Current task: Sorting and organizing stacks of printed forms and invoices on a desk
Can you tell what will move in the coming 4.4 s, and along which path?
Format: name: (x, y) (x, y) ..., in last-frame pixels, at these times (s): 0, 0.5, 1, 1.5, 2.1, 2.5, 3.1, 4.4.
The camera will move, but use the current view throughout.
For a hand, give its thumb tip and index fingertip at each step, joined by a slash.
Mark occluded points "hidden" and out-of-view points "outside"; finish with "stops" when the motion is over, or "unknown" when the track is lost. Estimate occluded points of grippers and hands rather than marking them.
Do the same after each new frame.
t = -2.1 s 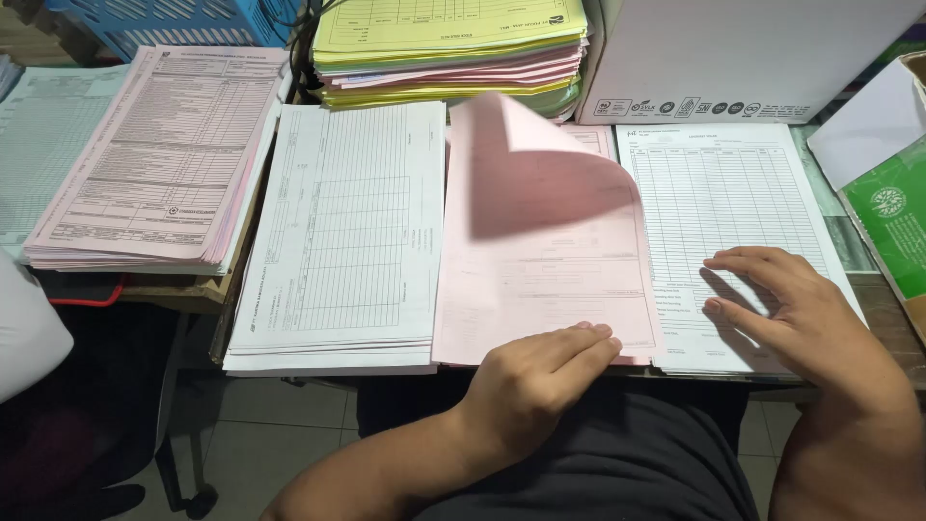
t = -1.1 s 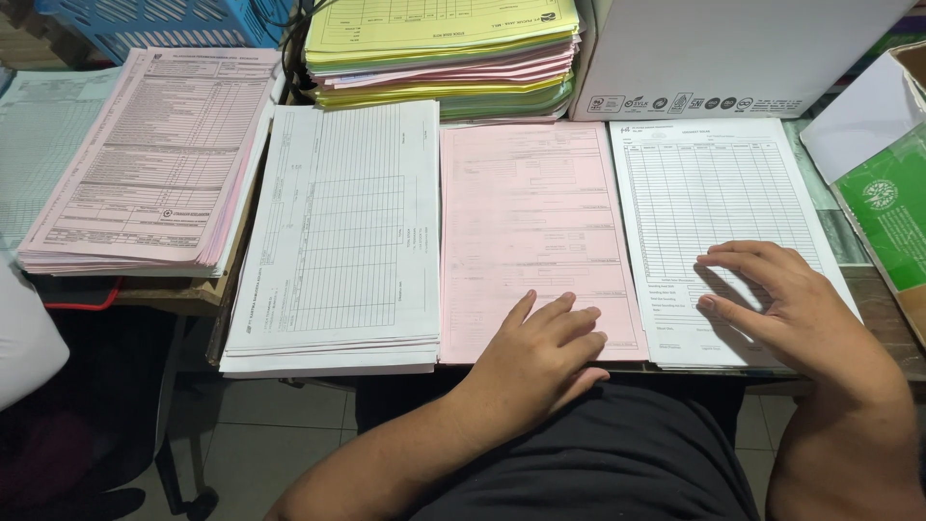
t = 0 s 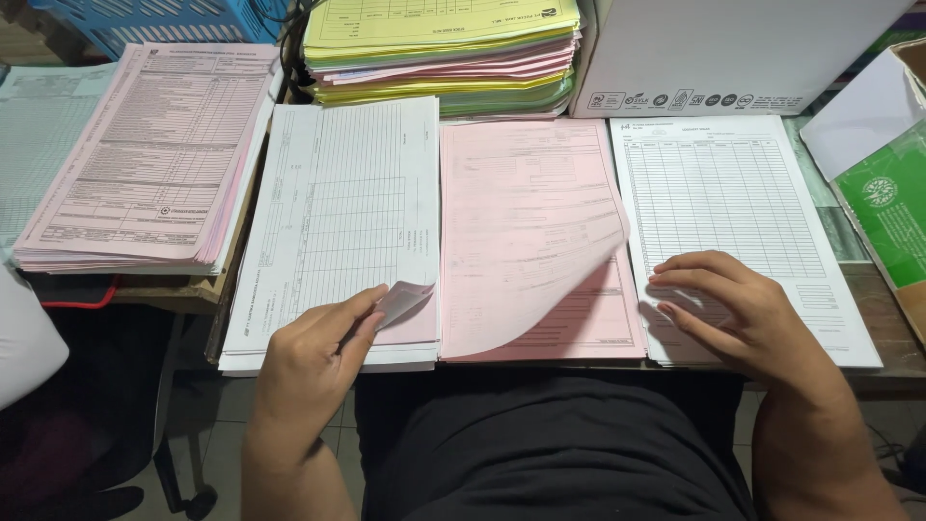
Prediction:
white ruled ledger form: (343, 221) (346, 218) (349, 212) (542, 221) (719, 228) (737, 234) stops
left hand: (378, 323)/(381, 287) (379, 318)/(364, 294) (356, 294)/(349, 286) (599, 370)/(614, 371) (557, 363)/(556, 318) (556, 361)/(538, 317) (538, 361)/(542, 329) (552, 372)/(563, 345)
right hand: (674, 312)/(652, 283) (680, 312)/(659, 288) (674, 320)/(652, 288) (684, 357)/(663, 268) (846, 257)/(845, 237) (856, 257)/(851, 254) (820, 275)/(828, 257) (698, 278)/(710, 219)

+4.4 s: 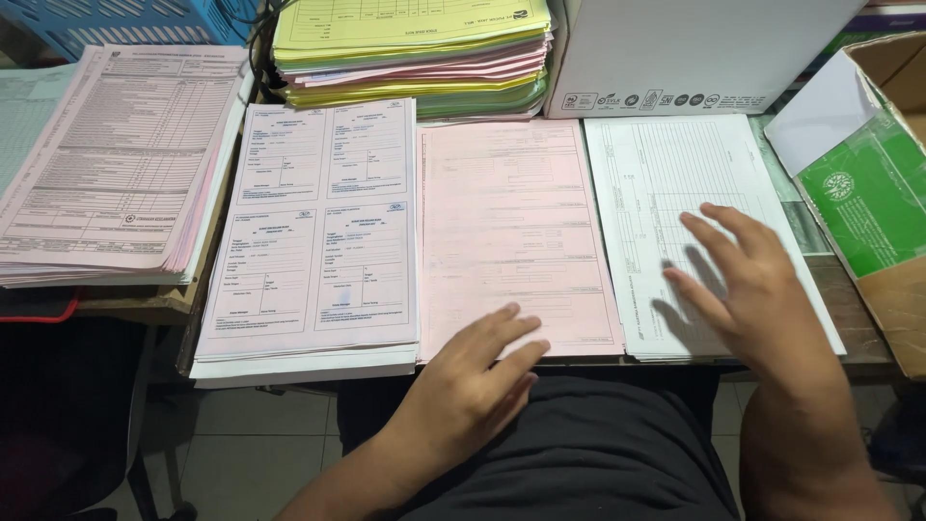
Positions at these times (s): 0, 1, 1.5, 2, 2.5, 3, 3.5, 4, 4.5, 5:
pink four-panel form: (317, 223) (323, 233) (345, 225) (543, 246) (514, 228) stops
left hand: (533, 372)/(542, 345) (354, 378)/(354, 337) (360, 316)/(375, 310) (568, 342)/(582, 333) (561, 327)/(581, 319) (553, 324)/(572, 326) (577, 382)/(565, 338) (524, 357)/(546, 344) (533, 356)/(545, 342) (532, 360)/(546, 346)
right hand: (673, 275)/(683, 216) (641, 287)/(648, 234) (641, 287)/(650, 235) (649, 288)/(648, 232) (641, 286)/(650, 234) (640, 284)/(649, 234) (641, 284)/(649, 233) (649, 293)/(642, 246) (633, 300)/(612, 275) (629, 298)/(613, 277)

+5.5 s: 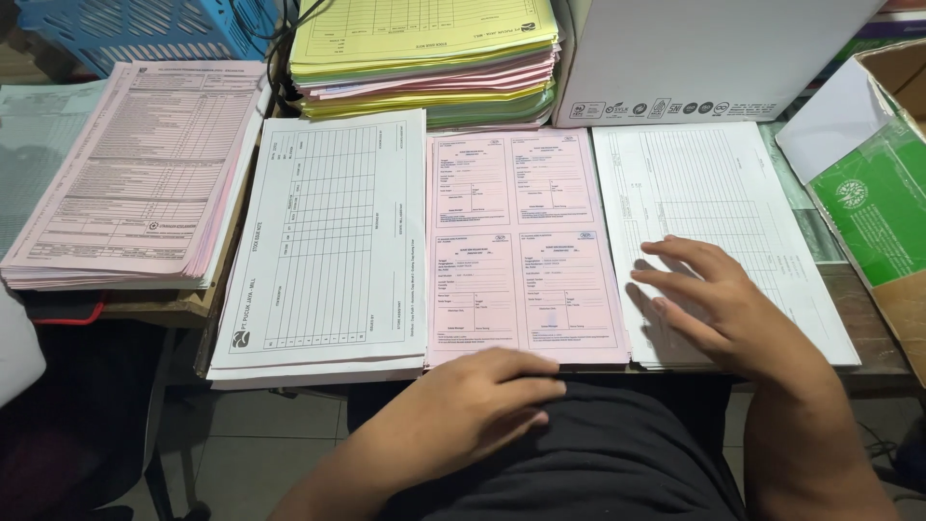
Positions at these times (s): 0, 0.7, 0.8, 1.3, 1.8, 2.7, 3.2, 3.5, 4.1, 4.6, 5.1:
white table form with black logo: (330, 233) (330, 233) (330, 233) (330, 237) (330, 237) (485, 231) (692, 232) (709, 236) (701, 248) (699, 244) (713, 243)
left hand: (546, 417)/(562, 392) (354, 381)/(344, 325) (351, 383)/(348, 337) (332, 368)/(343, 346) (341, 344)/(330, 335) (540, 383)/(545, 385) (481, 351)/(476, 333) (451, 347)/(441, 323) (441, 360)/(436, 328) (441, 359)/(436, 328) (423, 372)/(419, 325)
right hand: (663, 303)/(633, 274) (713, 293)/(694, 275) (711, 294)/(695, 276) (709, 299)/(693, 277) (709, 297)/(694, 275) (641, 312)/(700, 270) (808, 309)/(800, 265) (815, 280)/(802, 269) (812, 290)/(801, 274) (821, 300)/(800, 276) (874, 279)/(865, 234)

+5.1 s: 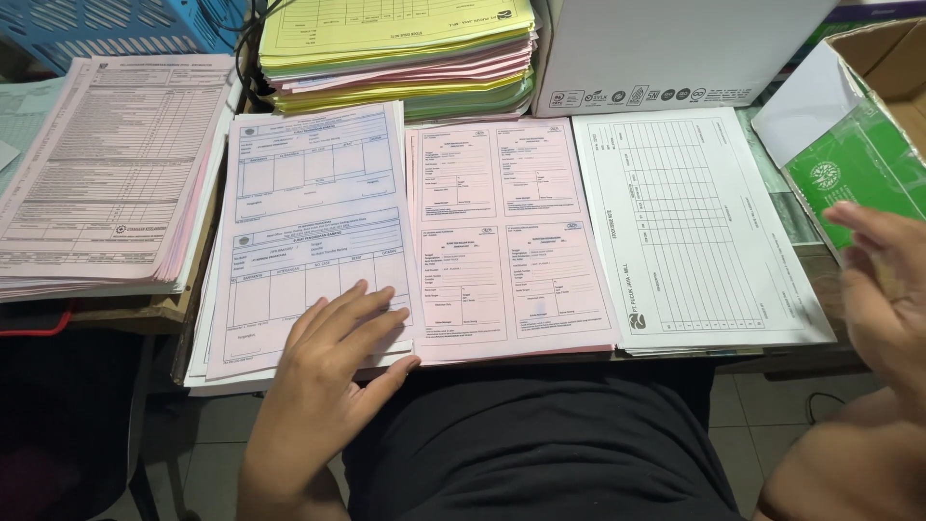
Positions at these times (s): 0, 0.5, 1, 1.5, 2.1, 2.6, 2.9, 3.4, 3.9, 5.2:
pink two-part invoice with blue print: (314, 230) (320, 232) (339, 235) (515, 244) (525, 231) (508, 234) (508, 232) (512, 234) stops
left hand: (411, 365)/(405, 318) (370, 354)/(374, 322) (343, 333)/(348, 310) (571, 332)/(590, 314) (563, 358)/(549, 304) (566, 361)/(518, 280) (558, 363)/(507, 271) (561, 361)/(512, 264) (563, 357)/(514, 265) (537, 366)/(522, 295)
right hand: (850, 254)/(840, 210) (666, 269)/(653, 252) (664, 273)/(648, 253) (663, 270)/(647, 251) (665, 273)/(651, 252) (667, 279)/(655, 252) (621, 328)/(601, 280) (588, 370)/(569, 309) (579, 369)/(569, 299) (584, 359)/(568, 306)

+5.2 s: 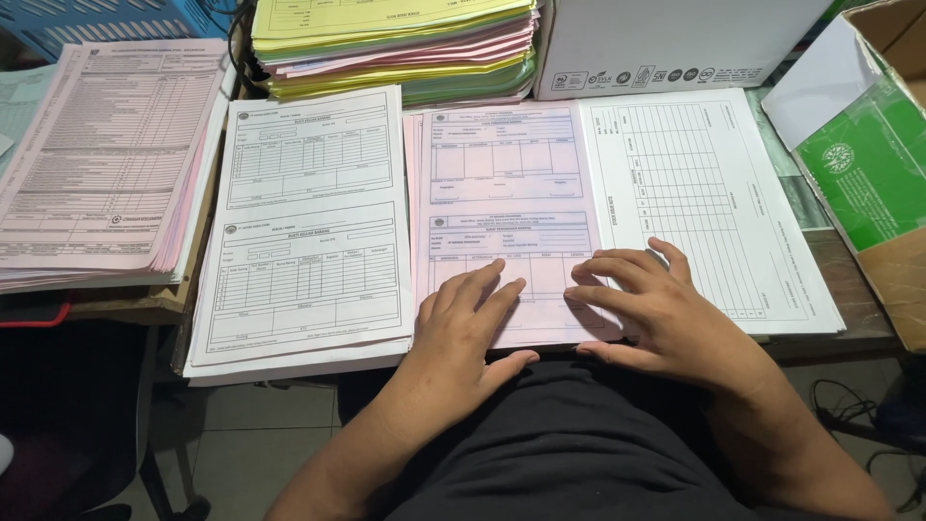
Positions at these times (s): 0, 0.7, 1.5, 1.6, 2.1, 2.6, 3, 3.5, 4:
white two-part invoice: (307, 217) (307, 217) (307, 217) (307, 217) (310, 232) (312, 229) (446, 218) (653, 215) (696, 210)
left hand: (535, 358)/(519, 286) (531, 355)/(524, 284) (360, 366)/(348, 318) (362, 375)/(350, 334) (335, 362)/(343, 324) (325, 337)/(302, 308) (495, 364)/(508, 360) (469, 358)/(483, 355) (396, 341)/(396, 324)
right hand: (582, 350)/(567, 297) (589, 353)/(572, 297) (685, 263)/(681, 232) (685, 261)/(682, 232) (685, 262)/(681, 234) (687, 265)/(683, 236) (635, 331)/(655, 312) (818, 294)/(755, 277) (852, 273)/(842, 255)

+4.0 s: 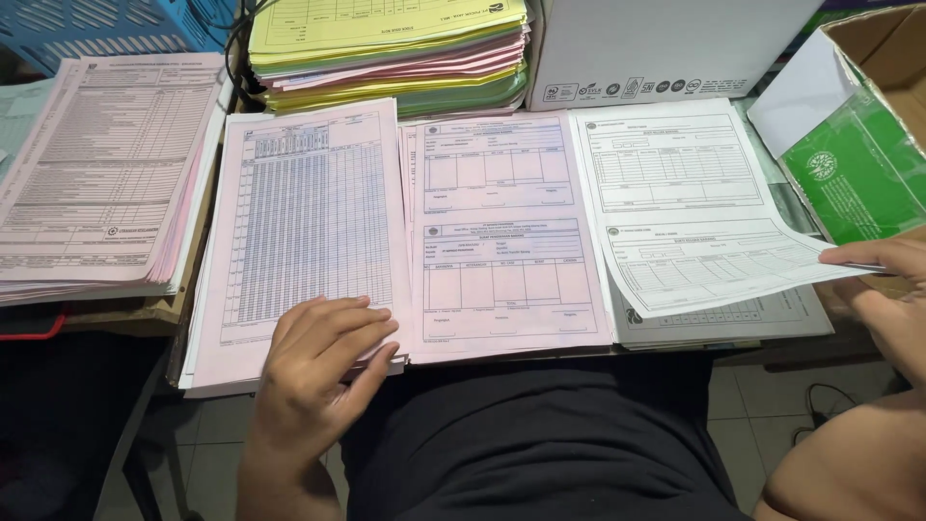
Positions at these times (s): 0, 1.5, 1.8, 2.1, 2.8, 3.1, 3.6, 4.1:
pink sheet with dense grid: (305, 233) (305, 234) (305, 235) (307, 236) (313, 232) (321, 227) (418, 250) (504, 229)
left hand: (393, 344)/(393, 327) (333, 366)/(347, 337) (352, 370)/(350, 324) (347, 373)/(353, 340) (332, 349)/(326, 329) (322, 327)/(320, 333) (535, 376)/(537, 371) (548, 341)/(568, 319)
right hand: (839, 274)/(829, 257) (689, 303)/(688, 259) (683, 300)/(682, 257) stops

